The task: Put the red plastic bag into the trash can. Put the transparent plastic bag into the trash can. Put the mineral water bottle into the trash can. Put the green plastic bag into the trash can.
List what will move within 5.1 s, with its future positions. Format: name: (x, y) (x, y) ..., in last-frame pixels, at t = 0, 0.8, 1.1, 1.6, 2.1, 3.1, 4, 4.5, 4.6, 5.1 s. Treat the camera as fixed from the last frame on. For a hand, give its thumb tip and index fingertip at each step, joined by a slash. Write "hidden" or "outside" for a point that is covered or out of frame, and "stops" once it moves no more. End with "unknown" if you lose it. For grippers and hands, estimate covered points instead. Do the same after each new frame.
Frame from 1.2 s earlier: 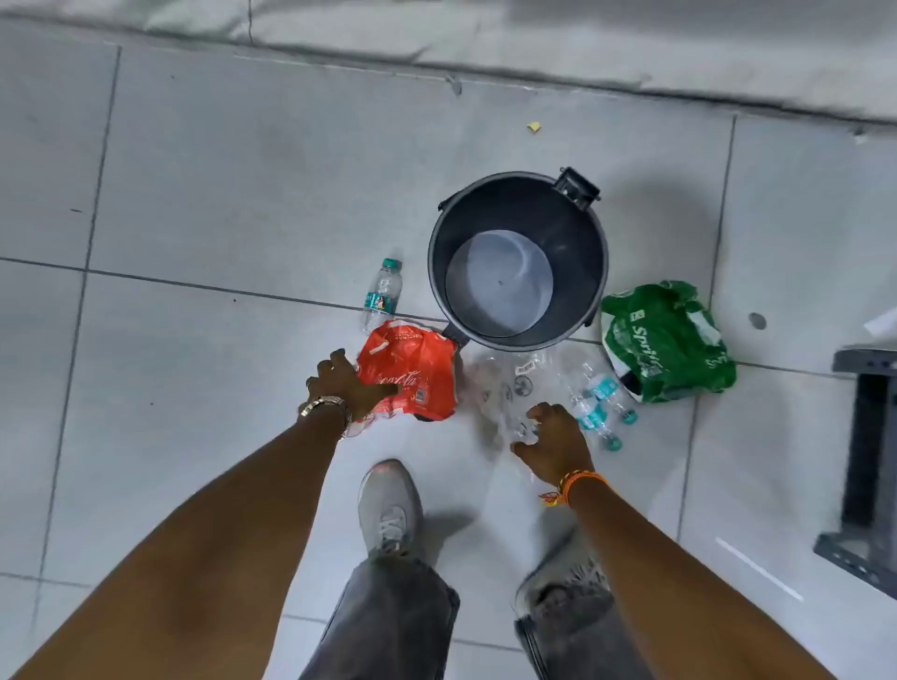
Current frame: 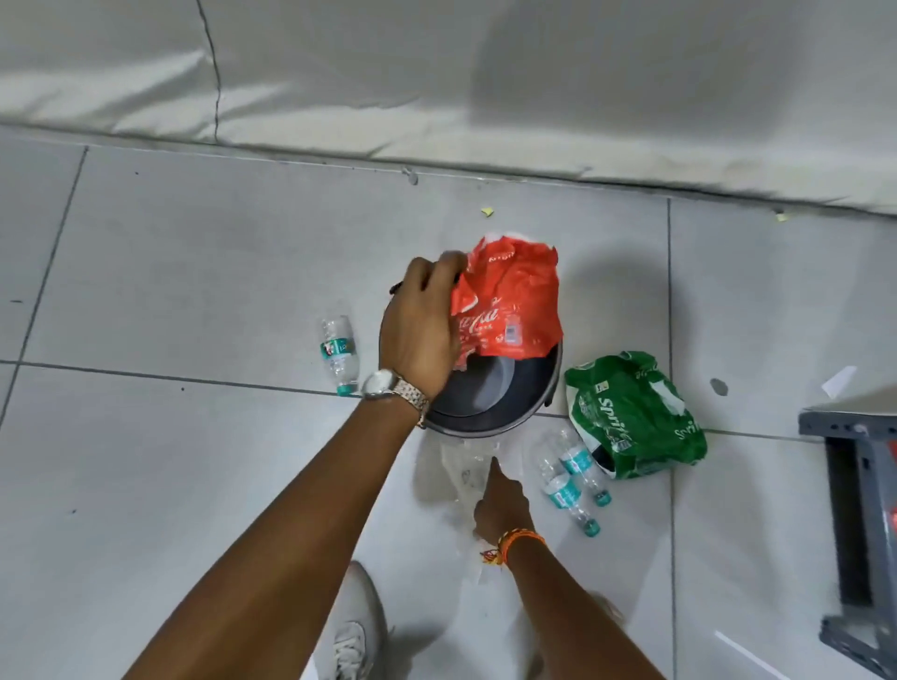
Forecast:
red Coca-Cola plastic bag: (507, 299) (433, 395) stops
transparent plastic bag: (471, 474) (602, 358) (451, 310) (442, 332) stops
small water bottle with teal cap: (563, 494) (563, 494) (563, 494) (563, 494) (575, 502) (472, 411) stops
small water bottle with teal cap: (577, 461) (577, 461) (577, 461) (577, 461) (577, 461) (577, 461) (582, 352) (471, 320) stops
left hand: (457, 309)/(464, 263) (417, 333)/(408, 292) (368, 346)/(363, 331) (367, 331)/(369, 311) (363, 335)/(367, 329) stops
right hand: (478, 514)/(495, 456) (572, 433)/(605, 363) (456, 352)/(436, 306) (579, 317)/(573, 305) (528, 495)/(532, 463) (573, 375)/(594, 384) (570, 325)/(602, 310) (581, 326)/(581, 317) (604, 387)/(616, 376) (580, 459)/(598, 414)

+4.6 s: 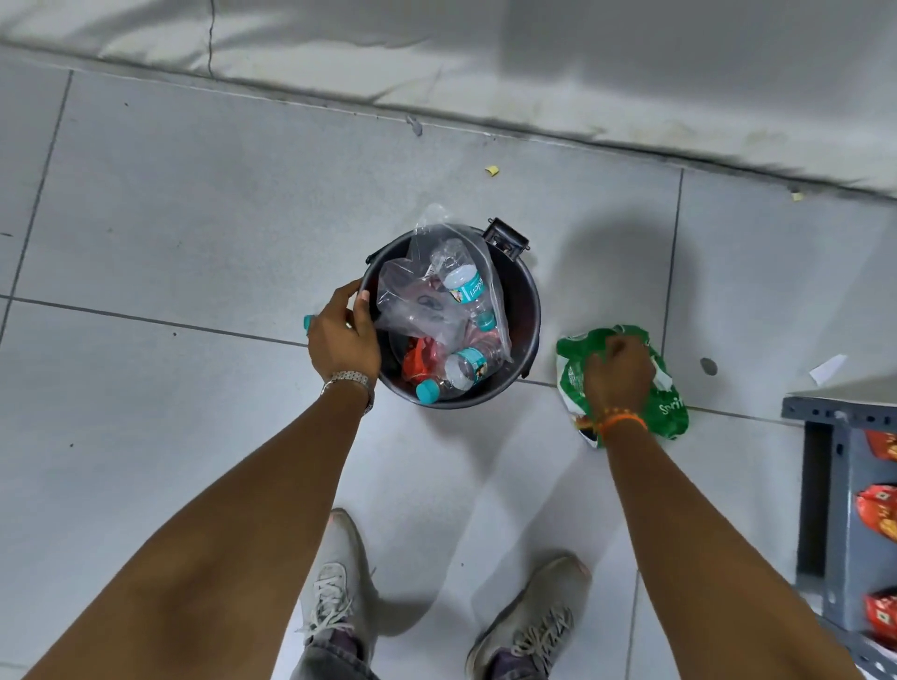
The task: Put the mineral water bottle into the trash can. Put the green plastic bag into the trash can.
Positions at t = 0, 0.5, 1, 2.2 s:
green Sprite plastic bag: (631, 384) (604, 402) (441, 262) (485, 345)
small water bottle with teal cap: (311, 324) (311, 324) (311, 324) (338, 334)
left hand: (356, 289)/(358, 283) (355, 291)/(359, 281) (322, 320)/(321, 310) (259, 397)/(259, 390)
right hand: (592, 358)/(606, 348) (564, 427)/(586, 385) (407, 297)/(424, 236) (357, 350)/(355, 329)

